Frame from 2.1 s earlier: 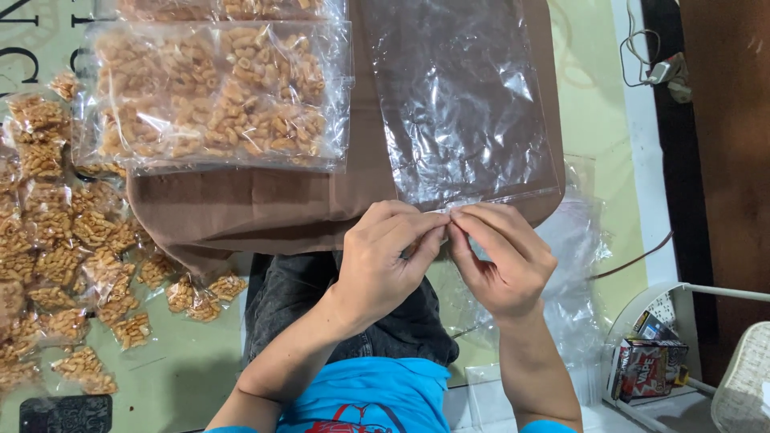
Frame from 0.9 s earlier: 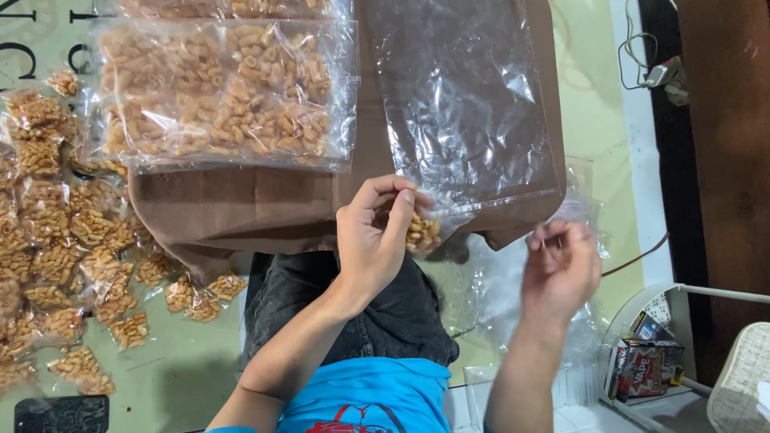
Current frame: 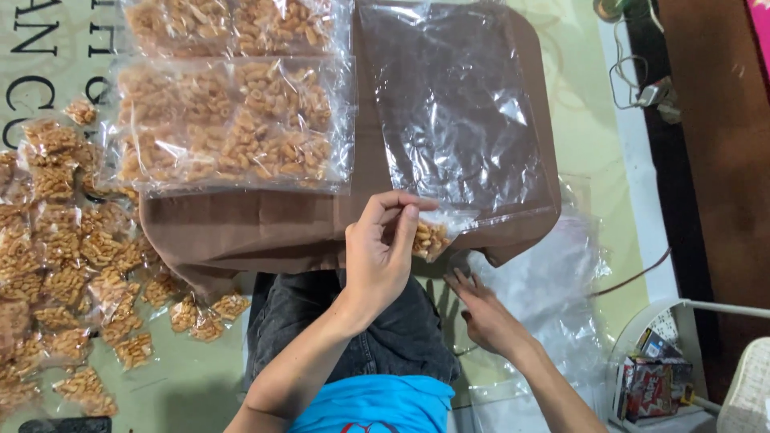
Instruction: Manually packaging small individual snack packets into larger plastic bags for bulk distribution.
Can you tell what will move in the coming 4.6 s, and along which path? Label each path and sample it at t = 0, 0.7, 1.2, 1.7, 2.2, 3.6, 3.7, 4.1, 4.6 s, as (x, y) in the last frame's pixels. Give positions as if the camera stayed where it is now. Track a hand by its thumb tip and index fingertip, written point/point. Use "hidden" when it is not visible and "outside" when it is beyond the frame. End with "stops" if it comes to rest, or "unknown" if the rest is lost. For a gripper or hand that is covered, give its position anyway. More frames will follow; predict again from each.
small orange snack packet: (430, 237) (435, 231) (440, 241) (443, 249) (448, 252) hidden hidden hidden hidden
left hand: (414, 205)/(421, 202) (419, 204)/(426, 199) (442, 221)/(438, 198) (435, 223)/(442, 222) (432, 237)/(448, 240) (478, 271)/(484, 262) (465, 262)/(468, 256) (434, 244)/(430, 248) (449, 257)/(454, 254)
right hand: (466, 313)/(447, 272) (482, 232)/(474, 239) (458, 233)/(454, 222) (471, 234)/(465, 228) (478, 236)/(465, 241) (563, 255)/(526, 237) (547, 249)/(518, 239) (442, 244)/(442, 238) (424, 258)/(426, 252)

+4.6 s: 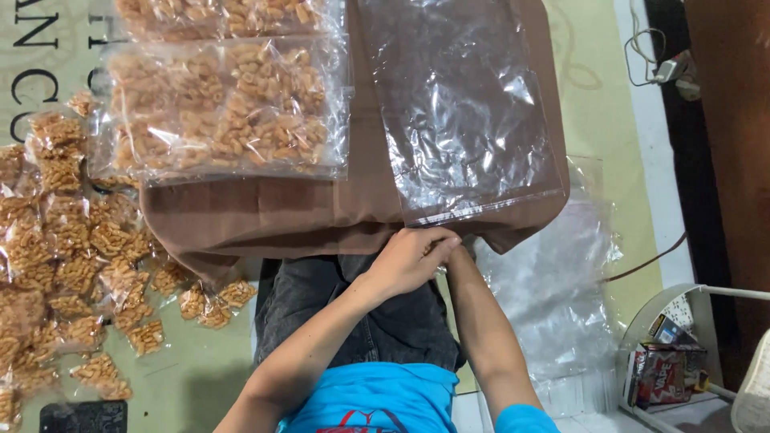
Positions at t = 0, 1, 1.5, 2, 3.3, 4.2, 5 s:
large clear plastic bag: (463, 106) (463, 106) (468, 94) (469, 88) (430, 69) (446, 70) (454, 91)
small orange snack packet: hidden (491, 231) (493, 210) (468, 198) (375, 13) outside (398, 2)
left hand: (451, 242)/(456, 239) (473, 213)/(490, 192) (432, 195)/(431, 189) (439, 188)/(443, 179) (439, 170)/(437, 158) (441, 178)/(438, 170) (436, 169)/(437, 164)
right hand: (427, 244)/(429, 237) (480, 248)/(495, 221) (480, 220)/(496, 205) (462, 209)/(461, 200) (390, 59)/(378, 16) (383, 20)/outside (416, 64)/(416, 34)

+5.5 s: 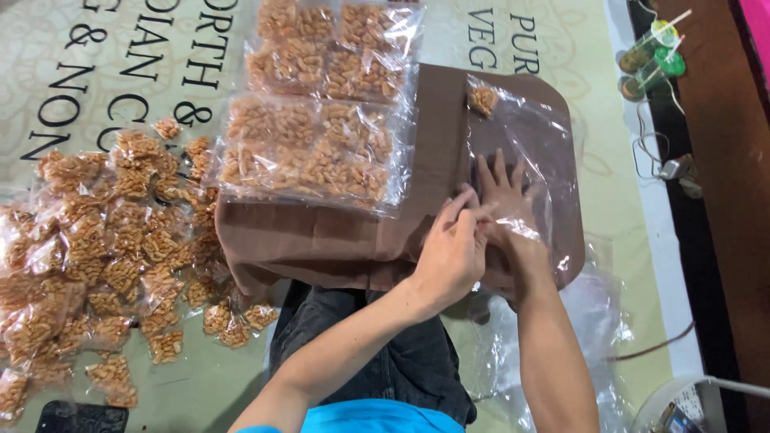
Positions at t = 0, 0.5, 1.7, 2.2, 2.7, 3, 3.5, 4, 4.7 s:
large clear plastic bag: (517, 174) (519, 187) (491, 191) (491, 191) (491, 191) (491, 191) (491, 191) (491, 191) (501, 188)
small orange snack packet: hidden hidden hidden (144, 219) (263, 283) (321, 275) (378, 266) (407, 279) (479, 313)
left hand: (492, 225)/(484, 225) (465, 256)/(462, 239) (171, 215)/(150, 201) (156, 211)/(147, 202) (255, 283)/(246, 273) (311, 276)/(305, 258) (372, 275)/(372, 281) (394, 273)/(393, 273) (443, 271)/(456, 245)
right hand: (463, 194)/(481, 164) (465, 324)/(462, 278) (373, 333)/(361, 315) (378, 336)/(367, 316) (310, 317)/(314, 244) (351, 279)/(344, 267) (401, 280)/(394, 288) (420, 288)/(413, 271) (486, 319)/(496, 297)

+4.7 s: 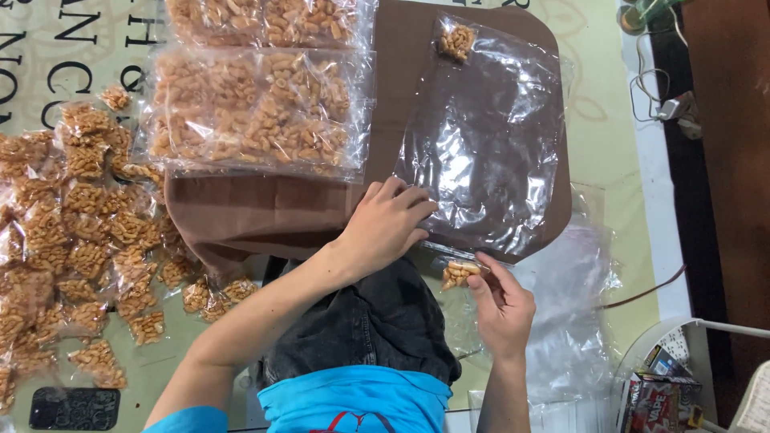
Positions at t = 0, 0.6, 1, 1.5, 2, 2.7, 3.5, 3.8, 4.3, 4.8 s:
large clear plastic bag: (481, 138) (494, 133) (507, 131) (503, 129) (497, 132) (499, 129) (492, 131) (496, 131) (494, 121) (483, 140)
small orange snack packet: (460, 275) (465, 230) (480, 197) (493, 178) (475, 124) (482, 69) (476, 49) (481, 53) stops
left hand: (421, 233)/(433, 205) (451, 213)/(461, 207) (477, 211)/(484, 209) (466, 203)/(479, 189) (472, 198)/(486, 187) (473, 197)/(493, 180) (475, 194)/(491, 176) (485, 192)/(497, 184) (480, 179)/(484, 180) (240, 282)/(241, 299)
right hand: (468, 280)/(479, 257) (486, 234)/(483, 222) (480, 225)/(483, 205) (488, 211)/(506, 176) (469, 141)/(496, 116) (478, 113)/(481, 59) (466, 87)/(493, 50) (476, 97)/(498, 78) (476, 120)/(492, 91) (454, 333)/(429, 295)

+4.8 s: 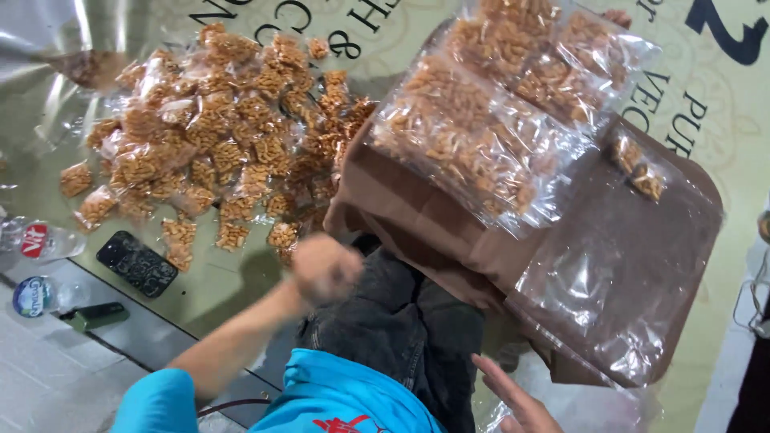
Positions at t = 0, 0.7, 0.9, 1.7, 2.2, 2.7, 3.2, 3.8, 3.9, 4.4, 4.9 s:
large clear plastic bag: (623, 255) (623, 255) (623, 255) (623, 255) (623, 255) (623, 255) (633, 273) (638, 272) (640, 274) (643, 284) (647, 283)
small orange snack packet: hidden (296, 142) (317, 180) (433, 274) (466, 300) (508, 353) (572, 393) (582, 385) (573, 378) (583, 386) (591, 344)
left hand: (353, 256)/(347, 271) (287, 135)/(292, 130) (301, 158)/(309, 145) (450, 278)/(429, 237) (460, 293)/(462, 296) (503, 349)/(506, 336) (549, 325)/(556, 311) (565, 319)/(559, 313) (567, 320)/(559, 314) (565, 321)/(565, 314) (594, 326)/(594, 322)
right hand: (500, 417)/(483, 364) (443, 383)/(436, 333) (410, 366)/(410, 317) (445, 306)/(461, 287) (459, 327)/(481, 314) (498, 361)/(518, 364) (604, 407)/(592, 400) (559, 386)/(594, 396) (555, 376)/(587, 383) (570, 388)/(596, 385) (595, 354)/(609, 335)

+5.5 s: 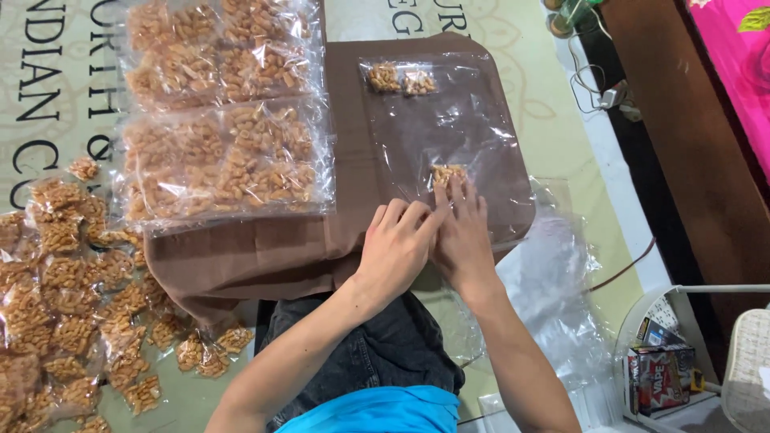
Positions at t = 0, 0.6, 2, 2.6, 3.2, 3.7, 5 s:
large clear plastic bag: (445, 150) (440, 145) (433, 140) (435, 141) (437, 142) (444, 138) (469, 135)
small orange snack packet: (449, 178) (448, 97) (430, 67) stops
left hand: (432, 219)/(441, 217) (436, 217)/(454, 206) (434, 220)/(449, 195) (431, 218)/(448, 192) (432, 220)/(446, 195) (426, 200)/(433, 189) (68, 321)/(62, 317)
right hand: (428, 229)/(438, 184) (422, 124)/(444, 100) (419, 106)/(431, 76) (416, 101)/(437, 77) (420, 102)/(432, 78) (416, 162)/(434, 122) (484, 278)/(466, 276)

